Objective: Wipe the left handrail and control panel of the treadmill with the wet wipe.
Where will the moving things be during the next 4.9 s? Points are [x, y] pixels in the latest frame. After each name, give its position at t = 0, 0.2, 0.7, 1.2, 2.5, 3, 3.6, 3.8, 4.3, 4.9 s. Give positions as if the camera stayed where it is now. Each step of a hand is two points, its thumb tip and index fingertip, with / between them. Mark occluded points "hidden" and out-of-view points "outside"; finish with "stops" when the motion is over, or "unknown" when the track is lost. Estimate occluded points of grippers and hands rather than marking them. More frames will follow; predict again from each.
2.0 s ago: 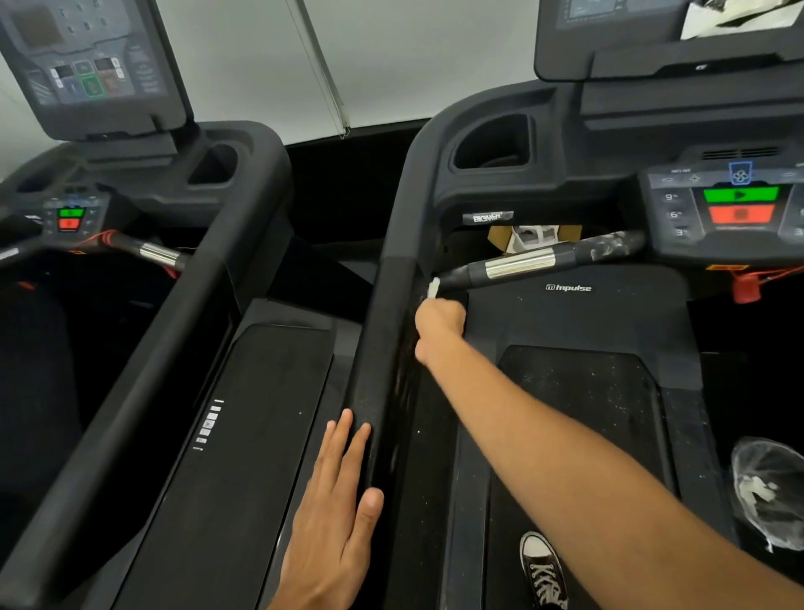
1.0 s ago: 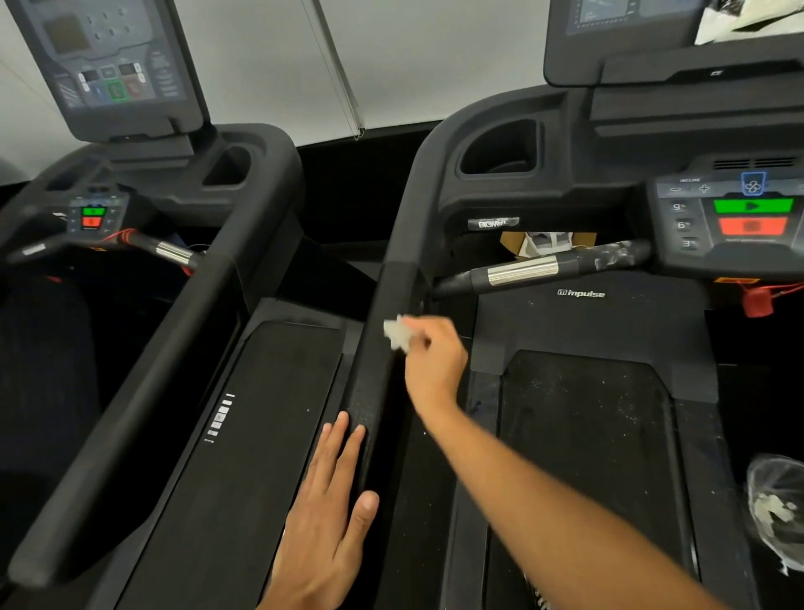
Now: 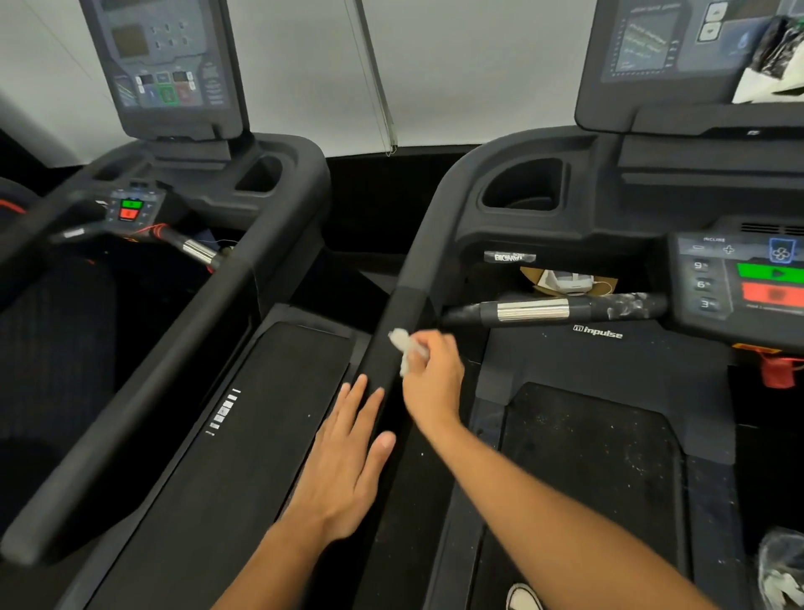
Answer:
white wet wipe: [407, 347] [436, 288] [445, 320] hidden [529, 310] [473, 306] [610, 302] [589, 290] [619, 292] [625, 294]
left hand: [389, 434]/[380, 385] [407, 386]/[391, 348] [428, 314]/[418, 281] [431, 287]/[430, 254] [434, 284]/[432, 254] [439, 283]/[432, 255] [550, 307]/[547, 277] [554, 320]/[558, 287] [552, 321]/[558, 287] [552, 328]/[560, 284]
right hand: [417, 357]/[410, 349] [452, 296]/[447, 291] [468, 325]/[451, 311] [442, 335]/[452, 296] [568, 313]/[554, 299] [460, 332]/[465, 294] [627, 312]/[637, 285] [574, 330]/[581, 288] [605, 328]/[637, 292] [674, 308]/[654, 287]

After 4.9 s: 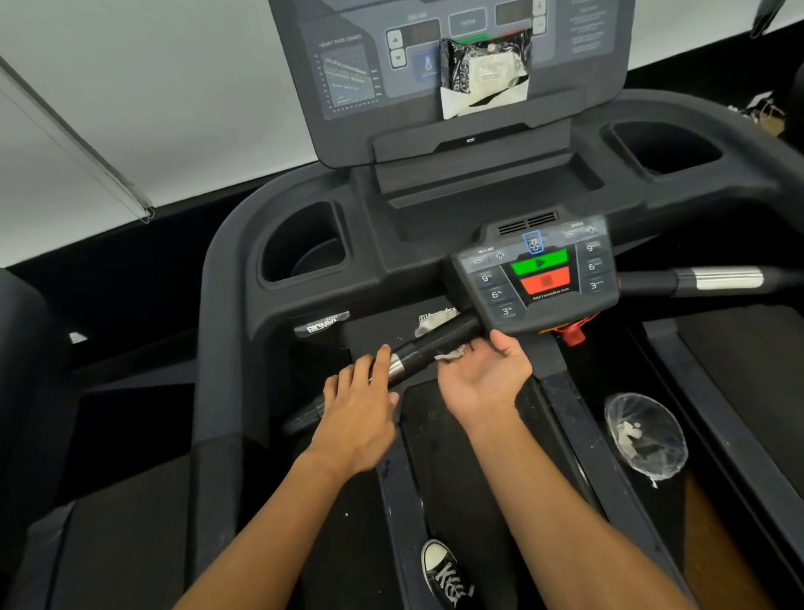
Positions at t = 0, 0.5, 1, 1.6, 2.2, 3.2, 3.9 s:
white wet wipe: [441, 330] [441, 348] [438, 353] [427, 340] [348, 387] [411, 332] [538, 219]
left hand: [395, 392]/[382, 341] [399, 394]/[381, 342] [398, 398]/[382, 341] [392, 399]/[381, 341] [336, 424]/[322, 377] [426, 406]/[384, 342] [528, 271]/[494, 222]
right hand: [485, 330]/[461, 311] [486, 323]/[459, 318] [472, 323]/[440, 331] [439, 348]/[438, 341] [375, 402]/[361, 393] [451, 354]/[435, 325] [547, 254]/[545, 206]

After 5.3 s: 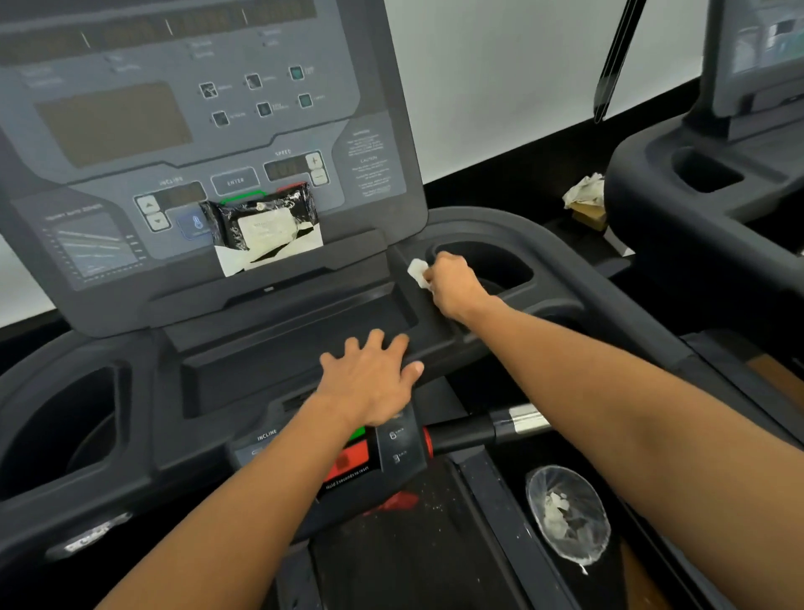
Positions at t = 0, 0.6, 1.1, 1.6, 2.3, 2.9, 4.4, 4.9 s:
white wet wipe: [420, 273] [428, 398] [563, 379] [428, 405] [588, 376] [430, 358] [371, 440] [334, 405]
left hand: [419, 361]/[403, 338] [402, 362]/[400, 336] [418, 376]/[413, 339] [420, 378]/[414, 337] [421, 378]/[414, 334] [398, 392]/[379, 344] [322, 329]/[335, 349] [339, 353]/[339, 361]
right hand: [443, 285]/[439, 281] [434, 454]/[428, 413] [592, 419]/[573, 376] [431, 475]/[428, 428] [586, 408]/[579, 387] [440, 364]/[426, 348] [424, 463]/[392, 426] [368, 410]/[346, 377]

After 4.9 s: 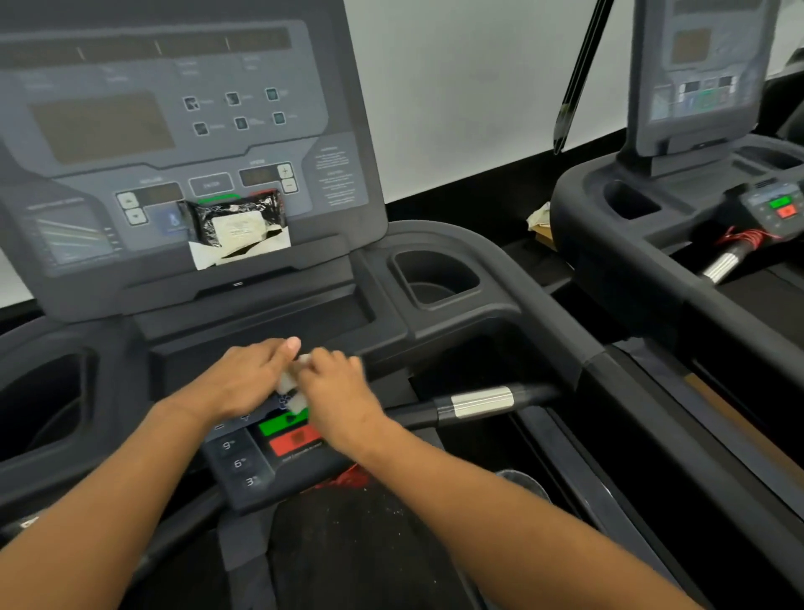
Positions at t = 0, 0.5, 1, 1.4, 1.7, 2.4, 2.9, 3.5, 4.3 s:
white wet wipe: [294, 387] [377, 304] [426, 304] [432, 297] [436, 292] [554, 332] [595, 371] [555, 380] [541, 426]
left hand: [300, 339]/[300, 350] [382, 331]/[371, 301] [429, 314]/[423, 286] [437, 310]/[423, 277] [444, 305]/[426, 280] [524, 309]/[518, 284] [535, 319]/[530, 294] [513, 323]/[511, 299] [530, 326]/[522, 298]
right hand: [324, 393]/[306, 363] [396, 334]/[389, 308] [452, 308]/[442, 299] [437, 283]/[432, 282] [454, 278]/[452, 276] [574, 340]/[564, 333] [628, 384]/[605, 385] [601, 383]/[576, 376] [573, 414]/[547, 410]

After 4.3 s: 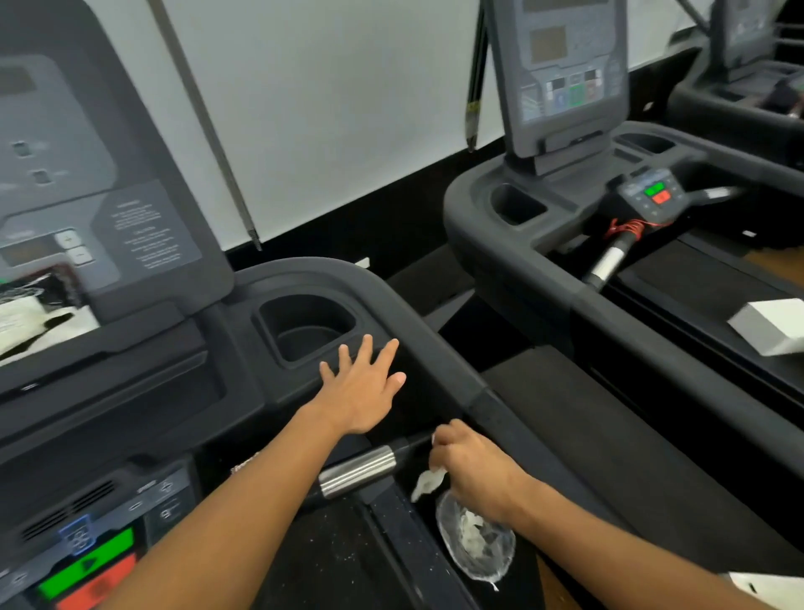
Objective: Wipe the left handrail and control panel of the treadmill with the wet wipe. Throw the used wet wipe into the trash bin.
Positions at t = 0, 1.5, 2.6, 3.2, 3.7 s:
white wet wipe: [428, 480] outside outside [466, 572] [471, 560]
left hand: [398, 372]/[392, 337] outside outside [452, 578]/[441, 547] [461, 550]/[450, 521]
right hand: [454, 466]/[428, 464] outside outside [472, 575]/[467, 569] [483, 546]/[481, 527]

